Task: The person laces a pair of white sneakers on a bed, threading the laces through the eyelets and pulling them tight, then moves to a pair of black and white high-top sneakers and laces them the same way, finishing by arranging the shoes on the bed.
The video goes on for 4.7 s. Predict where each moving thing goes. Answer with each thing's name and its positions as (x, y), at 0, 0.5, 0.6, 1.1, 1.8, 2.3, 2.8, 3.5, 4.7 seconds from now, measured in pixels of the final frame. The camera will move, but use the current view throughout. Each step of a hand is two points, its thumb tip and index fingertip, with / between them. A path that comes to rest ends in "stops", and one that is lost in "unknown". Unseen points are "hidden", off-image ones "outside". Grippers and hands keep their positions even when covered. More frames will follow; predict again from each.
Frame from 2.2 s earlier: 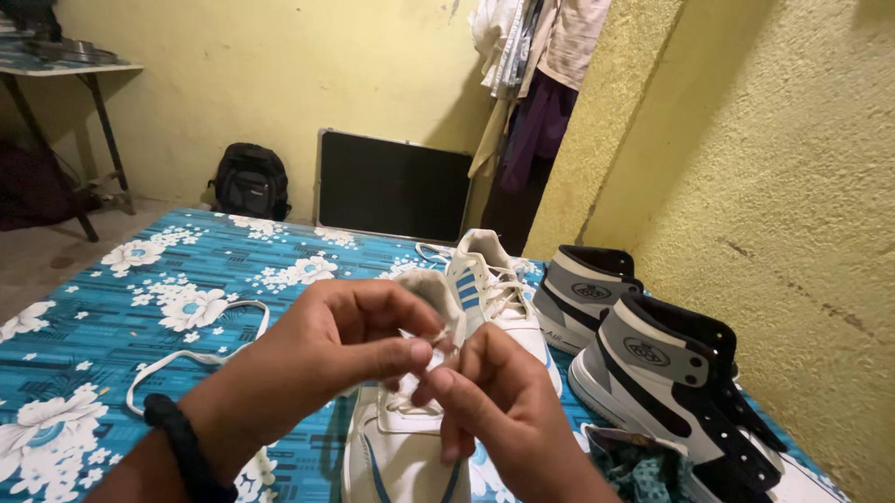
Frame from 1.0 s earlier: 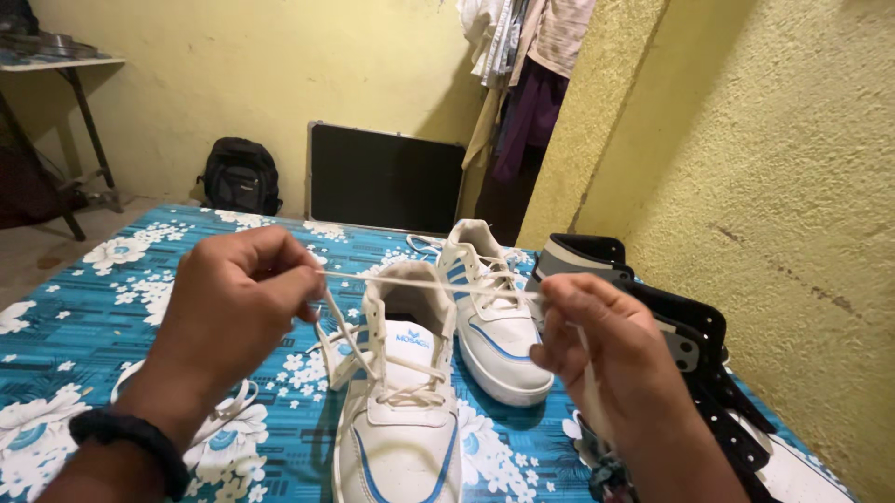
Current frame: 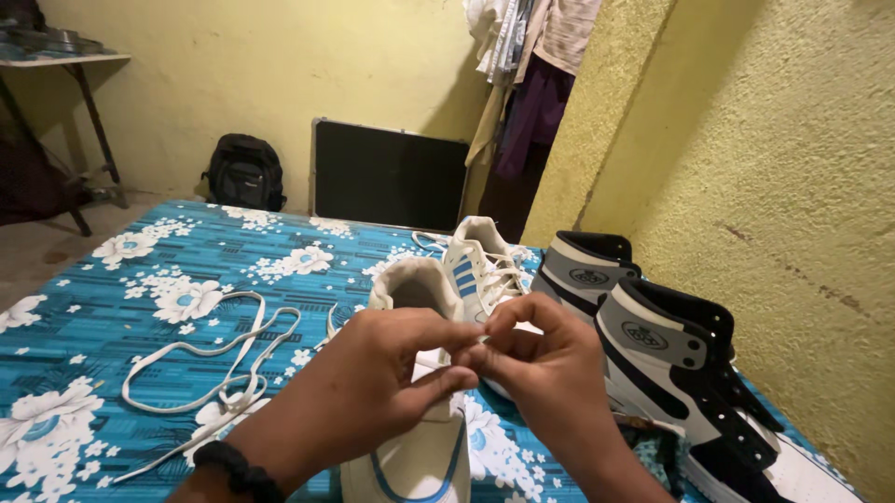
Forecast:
off-white shoelace: (473, 341) (447, 345) (436, 350) (441, 356) (441, 366) (436, 365) (435, 365) (436, 367) (594, 345)
left hand: (472, 384)/(490, 327) (444, 362)/(435, 346) (435, 353)/(422, 340) (430, 355)/(441, 338) (431, 365)/(434, 357) (431, 363)/(435, 353) (425, 361)/(432, 349) (427, 358)/(433, 341) (412, 375)/(403, 356)
right hand: (475, 349)/(494, 331) (469, 343)/(473, 322) (479, 326)/(476, 326) (462, 356)/(457, 348) (459, 365)/(451, 355) (456, 369)/(447, 356) (455, 369)/(446, 355) (456, 365)/(449, 351) (894, 339)/outside

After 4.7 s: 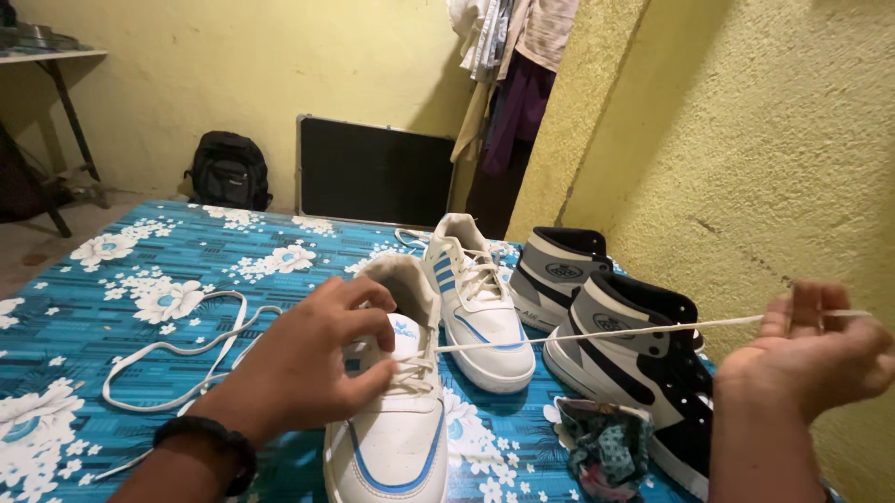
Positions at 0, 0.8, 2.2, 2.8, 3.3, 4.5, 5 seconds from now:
white sneaker with blue stripes: (392, 388) (457, 390) (459, 392) (455, 393) (452, 388) (441, 388) (439, 389)
off-white shoelace: (573, 337) (457, 362) (451, 365) (446, 361) (369, 305) (418, 369) (409, 371)
left hand: (392, 369)/(384, 352) (418, 372)/(437, 324) (416, 361)/(418, 323) (420, 353)/(412, 344) (211, 195)/(230, 214) (404, 399)/(388, 375) (391, 395)/(379, 376)
right hand: (850, 325)/(855, 325) (461, 333)/(458, 323) (449, 350)/(443, 309) (444, 353)/(434, 309) (503, 306)/(487, 278) (488, 332)/(456, 322) (480, 328)/(454, 317)

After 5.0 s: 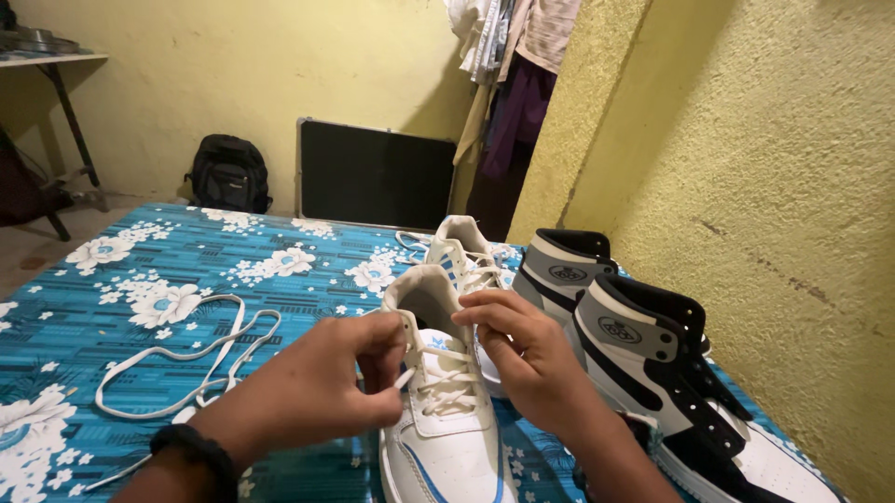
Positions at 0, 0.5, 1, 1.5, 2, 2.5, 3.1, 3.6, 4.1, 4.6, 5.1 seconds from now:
off-white shoelace: (410, 376) (444, 347) (428, 318) (438, 365) (454, 334) (449, 356) (466, 355) (466, 354) (462, 353) (513, 318) (458, 360)
left hand: (392, 400)/(380, 381) (341, 342)/(442, 277) (380, 321)/(383, 315) (419, 366)/(436, 282) (438, 331)/(445, 313) (442, 350)/(447, 319) (452, 350)/(450, 329) (454, 345)/(461, 324) (451, 321)/(449, 313) (402, 341)/(431, 323) (415, 350)/(426, 313)
right hand: (482, 332)/(456, 321) (514, 308)/(455, 321) (507, 335)/(490, 332) (482, 356)/(468, 330) (492, 321)/(480, 311) (452, 345)/(461, 353) (483, 329)/(470, 343) (480, 331)/(467, 343) (517, 317)/(513, 334) (676, 268)/(676, 267) (463, 323)/(458, 314)

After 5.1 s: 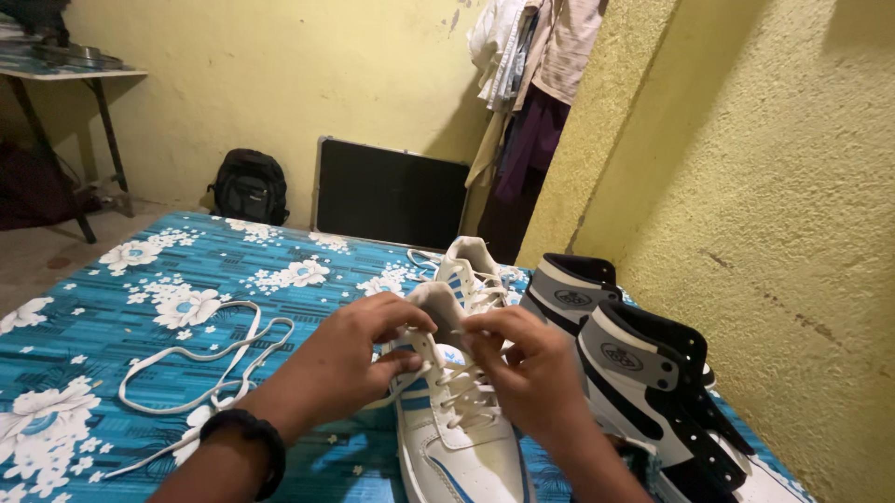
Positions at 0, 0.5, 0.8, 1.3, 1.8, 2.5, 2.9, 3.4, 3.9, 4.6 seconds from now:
white sneaker with blue stripes: (456, 408) (457, 407) (459, 407) (457, 406) (454, 406) (437, 403) stops
off-white shoelace: (461, 377) (440, 366) (440, 366) (440, 367) (437, 360) (425, 363) (413, 356) (422, 372) (406, 377) (434, 323)
left hand: (420, 365)/(433, 329) (417, 363)/(422, 335) (417, 363)/(424, 335) (417, 355)/(414, 341) (399, 310)/(387, 309) (394, 340)/(379, 333) (393, 325)/(379, 320) (406, 371)/(392, 355) (426, 353)/(434, 329) (394, 316)/(386, 311)
right hand: (468, 341)/(464, 332) (438, 357)/(439, 348) (441, 355)/(437, 345) (441, 354)/(448, 331) (473, 345)/(468, 307) (478, 324)/(463, 325) (476, 325)/(463, 327) (474, 329)/(462, 327) (470, 328)/(462, 324) (505, 330)/(490, 316)

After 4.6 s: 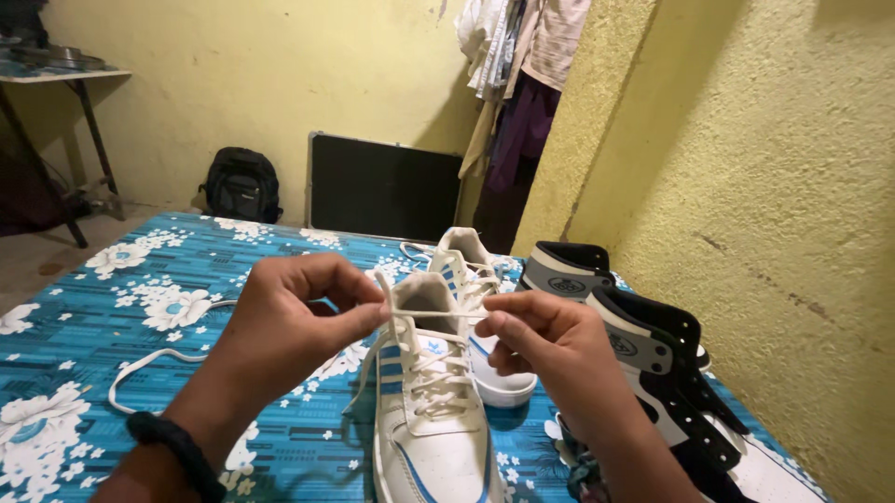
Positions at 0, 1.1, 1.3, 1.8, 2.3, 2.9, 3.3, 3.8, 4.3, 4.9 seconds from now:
white sneaker with blue stripes: (429, 397) (429, 397) (429, 397) (434, 398) (431, 399) (432, 399) (429, 399) (416, 370) (407, 346) (252, 266)
white sneaker with blue stripes: (477, 309) (477, 309) (477, 309) (477, 309) (477, 309) (477, 309) (477, 309) (478, 316) (474, 310) (354, 252)
off-white shoelace: (427, 316) (441, 355) (450, 344) (455, 350) (451, 358) (486, 328) (505, 324) (208, 264) stops
left hand: (387, 309)/(379, 305) (431, 364)/(434, 325) (439, 352)/(447, 326) (443, 339)/(426, 339) (442, 336)/(430, 341) (436, 314)/(433, 326) (459, 379)/(433, 337) (468, 440)/(436, 335) (448, 398)/(367, 312) (287, 309)/(234, 215)
right hand: (500, 320)/(485, 306) (455, 355)/(453, 347) (462, 345)/(455, 330) (468, 338)/(464, 331) (463, 343)/(459, 332) (633, 273)/(608, 281) (663, 273)/(660, 270) (495, 333)/(514, 310) (463, 368)/(518, 295) (322, 304)/(413, 252)

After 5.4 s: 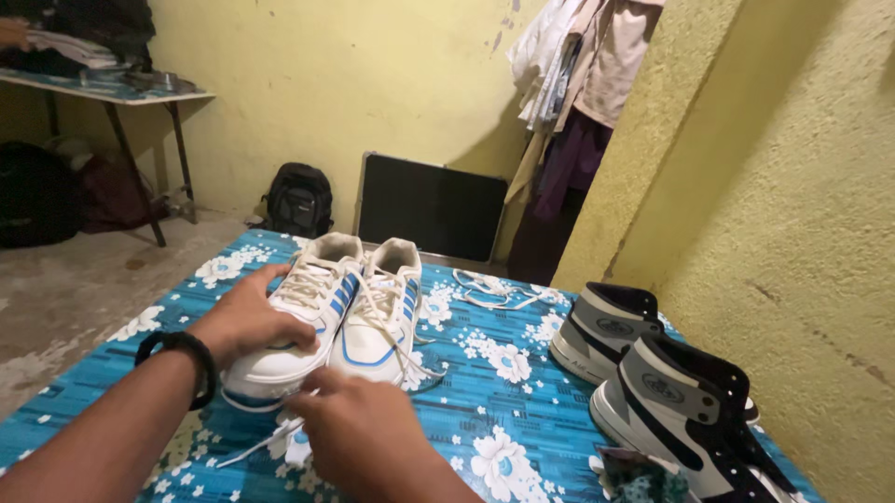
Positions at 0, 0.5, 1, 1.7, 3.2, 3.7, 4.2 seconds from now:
white sneaker with blue stripes: (296, 319) (282, 318) (278, 316) (291, 320) stops
long white shoelace: (268, 426) (301, 410) (671, 354) (506, 382) (586, 337) (618, 292) (628, 360)
black and white high-top sneaker: (685, 430) (685, 430) (685, 430) (732, 435) (517, 381) stops
left hand: (314, 338)/(293, 274) (292, 341)/(269, 277) (289, 342)/(256, 295) (529, 458)/(515, 388) (473, 399)/(442, 400) (468, 298)/(459, 300) (448, 329)/(447, 331)
right hand: (317, 430)/(306, 417) (340, 461)/(322, 449) outside (661, 311)/(678, 290) (754, 291)/(760, 257) (818, 288)/(807, 276) outside

